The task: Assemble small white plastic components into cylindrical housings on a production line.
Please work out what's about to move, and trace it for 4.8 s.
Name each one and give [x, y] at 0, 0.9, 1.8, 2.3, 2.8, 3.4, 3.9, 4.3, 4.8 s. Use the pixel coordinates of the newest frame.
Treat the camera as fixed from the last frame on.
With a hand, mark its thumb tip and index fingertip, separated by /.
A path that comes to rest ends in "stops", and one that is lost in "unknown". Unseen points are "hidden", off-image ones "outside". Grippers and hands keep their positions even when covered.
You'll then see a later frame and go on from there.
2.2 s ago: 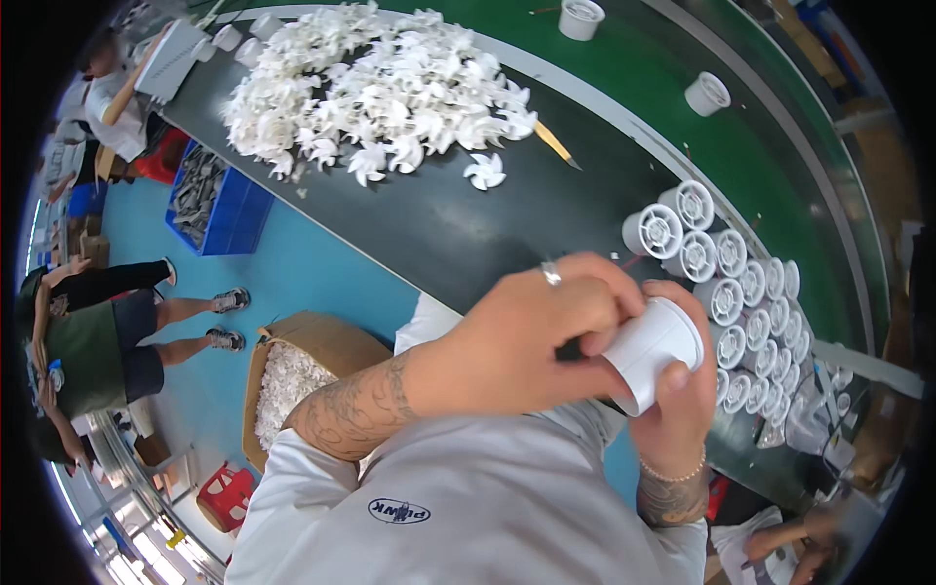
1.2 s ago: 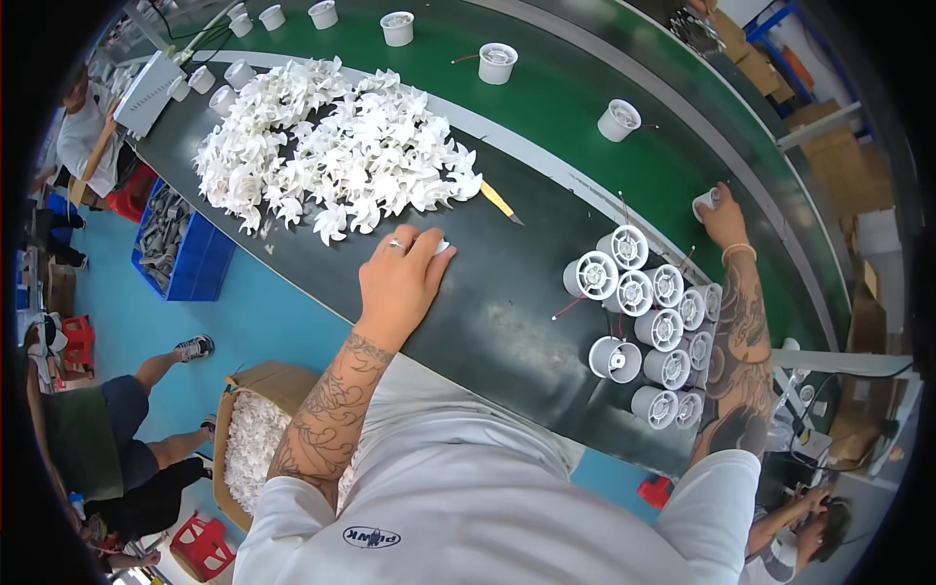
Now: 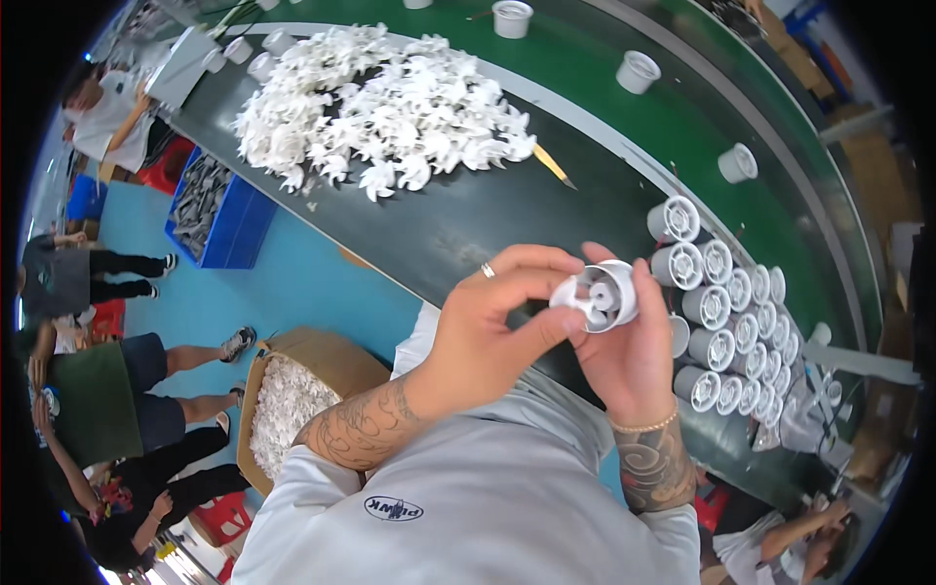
white cylindrical fan housing: [605, 294] [620, 346] [594, 362] [751, 187] [696, 107] stops
white cylindrical fan housing: [673, 219] [673, 219] [673, 219] [673, 219] [661, 222] [676, 257] [662, 276] [659, 280] [657, 290]
small white plastic impeller: [572, 300] [599, 372] hidden hidden hidden hidden hidden hidden hidden
small white plastic impeller: hidden hidden hidden hidden [506, 178] [560, 211] [567, 261] [603, 292] [624, 321]
left hand: [569, 314]/[581, 278] [584, 376]/[563, 365] [569, 375]/[583, 347] [483, 206]/[484, 186] [491, 183]/[493, 175] [549, 209]/[559, 197] [557, 271]/[550, 262] [591, 293]/[600, 264] [600, 319]/[618, 308]
right hand: [648, 263]/[594, 252] [661, 312]/[594, 281] [630, 324]/[596, 309] [742, 189]/[758, 166] [664, 249]/[671, 204] [711, 239]/[659, 214] [693, 256]/[644, 234] [687, 260]/[637, 237] [686, 272]/[631, 245]

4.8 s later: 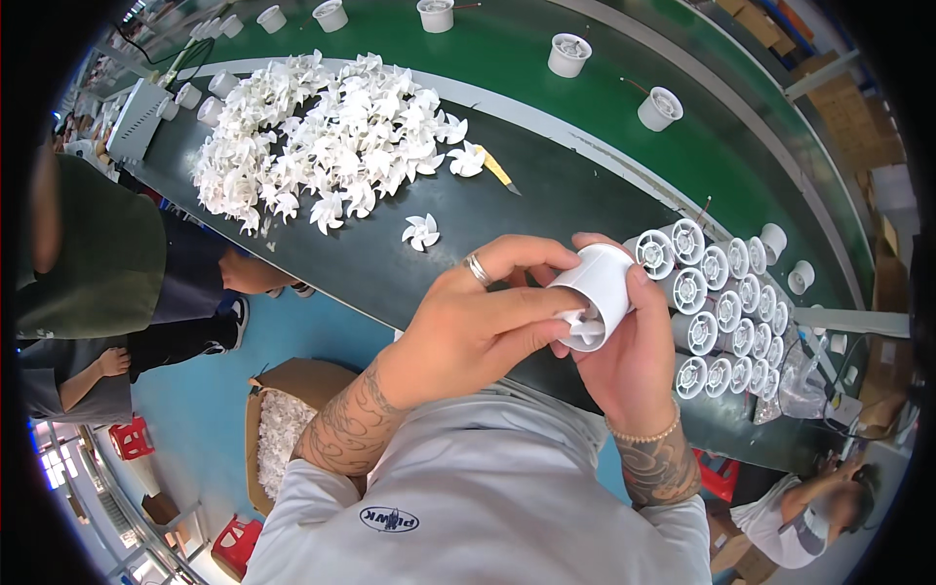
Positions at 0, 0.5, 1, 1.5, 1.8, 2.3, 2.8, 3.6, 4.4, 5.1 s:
white cylindrical fan housing: [592, 297] [584, 292] [604, 332] [739, 118] [599, 47] stops
white cylindrical fan housing: [771, 241] [771, 241] [771, 241] [771, 241] [748, 200] [716, 158] [621, 310] [616, 371] [593, 318] [664, 102]
white cylindrical fan housing: [800, 276] [800, 276] [800, 276] [800, 276] [800, 276] [800, 276] [800, 276] [800, 276] [800, 276] [739, 211]
small white plastic impeller: [420, 231] [420, 231] [420, 231] [420, 231] [420, 235] [518, 218] [601, 335] [594, 374] hidden hidden
small white plastic impeller: [467, 159] [467, 159] [467, 159] [467, 159] [467, 159] [467, 159] [467, 159] [467, 159] [467, 159] [472, 182]
left hand: [555, 324]/[571, 311] [557, 325]/[538, 313] [577, 364]/[545, 324] [487, 269]/[491, 248] [417, 250]/[419, 218] [508, 227]/[526, 209] [569, 331]/[589, 317] [567, 370]/[565, 357] [549, 360]/[571, 340] [475, 189]/[475, 166]
right hand: [643, 261]/[580, 240] [644, 261]/[583, 231] [634, 316]/[600, 269] [709, 148]/[719, 123] [732, 187]/[758, 174] [751, 179]/[725, 155] [651, 266]/[593, 241] [645, 316]/[584, 273] [595, 333]/[576, 301] [725, 176]/[746, 164]

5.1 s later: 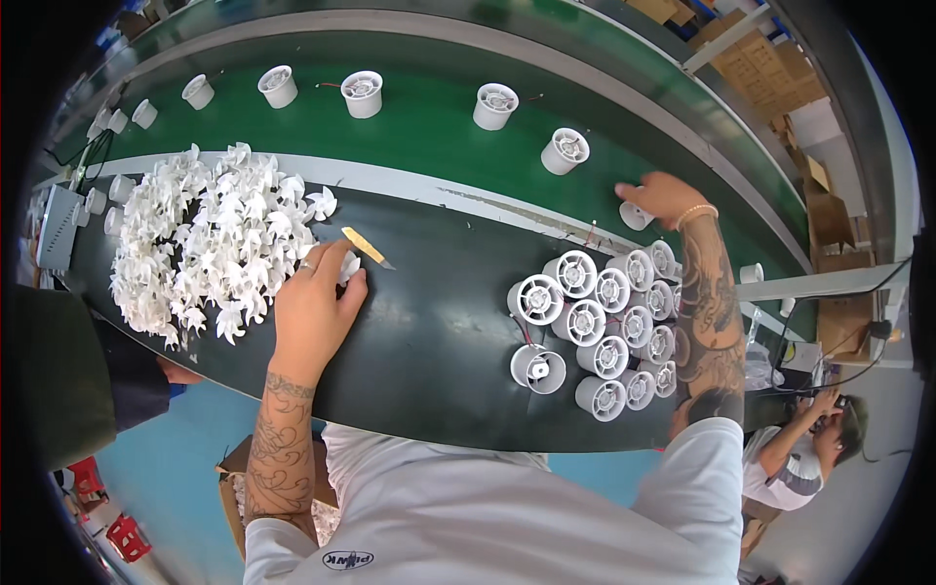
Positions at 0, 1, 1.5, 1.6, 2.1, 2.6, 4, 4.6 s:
white cylindrical fan housing: [636, 214] [556, 310] [481, 398] [476, 410] [460, 426] [456, 428] [418, 434] [540, 150]
small white plastic impeller: [348, 266] [315, 274] [382, 357] [429, 398] [472, 407] [469, 412] hidden hidden
left hand: [353, 272]/[348, 247] [299, 264]/[312, 237] [387, 366]/[383, 345] [433, 404]/[425, 383] [454, 406]/[464, 392] [454, 414]/[456, 400] [436, 415]/[418, 396] [371, 349]/[369, 335]
right hand: [616, 180]/[640, 159] [567, 300]/[574, 257] [521, 347]/[498, 312] [523, 351]/[492, 318] [501, 371]/[475, 334] [494, 380]/[464, 337] [453, 411]/[448, 342] [523, 161]/[522, 120]

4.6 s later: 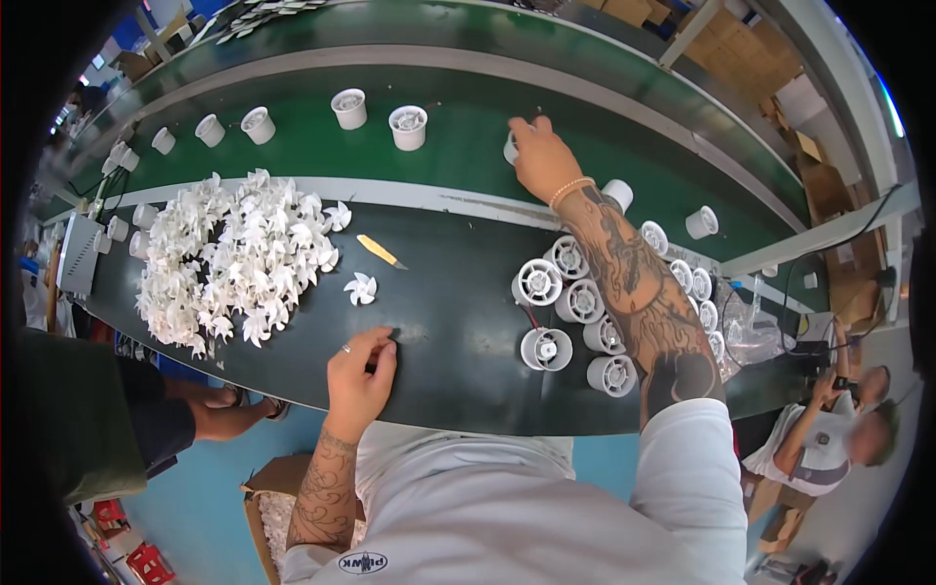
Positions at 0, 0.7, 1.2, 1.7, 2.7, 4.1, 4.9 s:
white cylindrical fan housing: [515, 146] [479, 141] stops
white cylindrical fan housing: [616, 196] [577, 151] [460, 408] [466, 393] [493, 397] [502, 209] [512, 147]
white cylindrical fan housing: [702, 222] [702, 222] [702, 222] [702, 222] [702, 222] [702, 222] [597, 151]
small white plastic impeller: [360, 288] [359, 289] [354, 306] [447, 408] [483, 409] hidden hidden
left hand: [387, 346]/[385, 333] [370, 302]/[361, 286] [357, 316]/[352, 304] [443, 414]/[449, 402] [474, 415]/[469, 408] [300, 323]/[280, 306] [279, 340]/[258, 320]
right hand: [511, 166]/[505, 129] [580, 146]/[581, 134] [459, 403]/[449, 387] [486, 360]/[456, 374] [503, 363]/[471, 380] [517, 212]/[502, 175] [604, 171]/[615, 140]

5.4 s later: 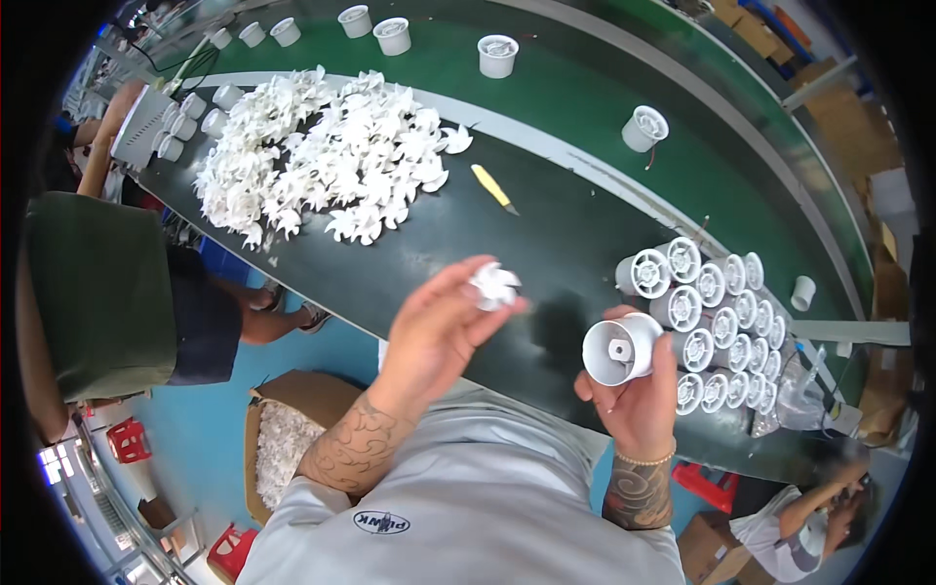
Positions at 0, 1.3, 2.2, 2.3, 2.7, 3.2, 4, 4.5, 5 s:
white cylindrical fan housing: [620, 350] [572, 372] [566, 385] [566, 386] [569, 395] [548, 365] [562, 262] stops
white cylindrical fan housing: [803, 291] [803, 291] [803, 291] [803, 291] [803, 291] [803, 291] [762, 231] [615, 328] [590, 364]
small white plastic impeller: [494, 285] [560, 394] [554, 404] [555, 405] hidden hidden hidden hidden hidden
small white plastic impeller: hidden hidden hidden hidden hidden hidden [322, 231] [564, 364] [583, 389]
left hand: [466, 286]/[485, 258] [545, 398]/[548, 384] [541, 408]/[522, 401] [543, 410]/[522, 401] [543, 414]/[509, 401] [463, 359]/[467, 346] [326, 240]/[314, 225] [542, 365]/[554, 339] [556, 390]/[569, 374]
right hand: [668, 328]/[611, 310] [609, 337]/[542, 333] [597, 351]/[536, 349] [596, 351]/[536, 348] [582, 377]/[546, 357] [545, 363]/[542, 325] [751, 222]/[765, 218] [660, 309]/[609, 286] [630, 344]/[574, 319]

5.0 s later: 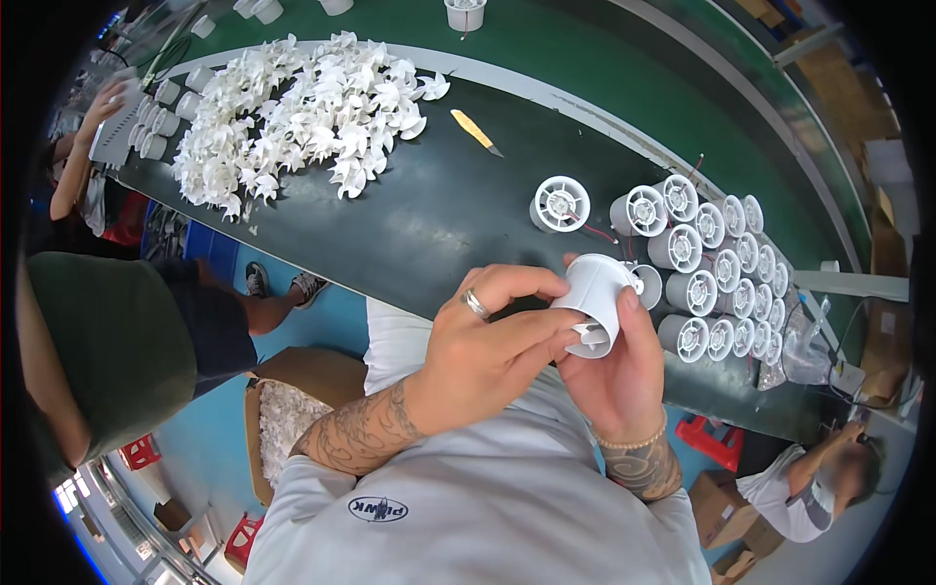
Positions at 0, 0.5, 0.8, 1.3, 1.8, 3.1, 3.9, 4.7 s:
white cylindrical fan housing: [595, 304] [587, 314] [546, 331] [538, 206] [533, 191] stops
white cylindrical fan housing: [639, 211] [639, 211] [639, 211] [639, 211] [632, 213] [549, 299] [520, 317] [559, 264]
small white plastic impeller: hidden hidden hidden hidden [354, 181] [397, 194] [408, 198] [307, 186]
left hand: [559, 337]/[572, 317] [549, 343]/[530, 337] [517, 344]/[507, 329] [368, 194]/[346, 165] [353, 194]/[346, 175] [388, 209]/[408, 195] [407, 212]/[402, 184] [243, 219]/[294, 165]
right hand: [637, 285]/[575, 260] [622, 314]/[571, 265] [537, 352]/[557, 275] [538, 243]/[572, 170] [652, 237]/[647, 182] [583, 270]/[544, 252] [528, 311]/[524, 275] [547, 301]/[549, 240]

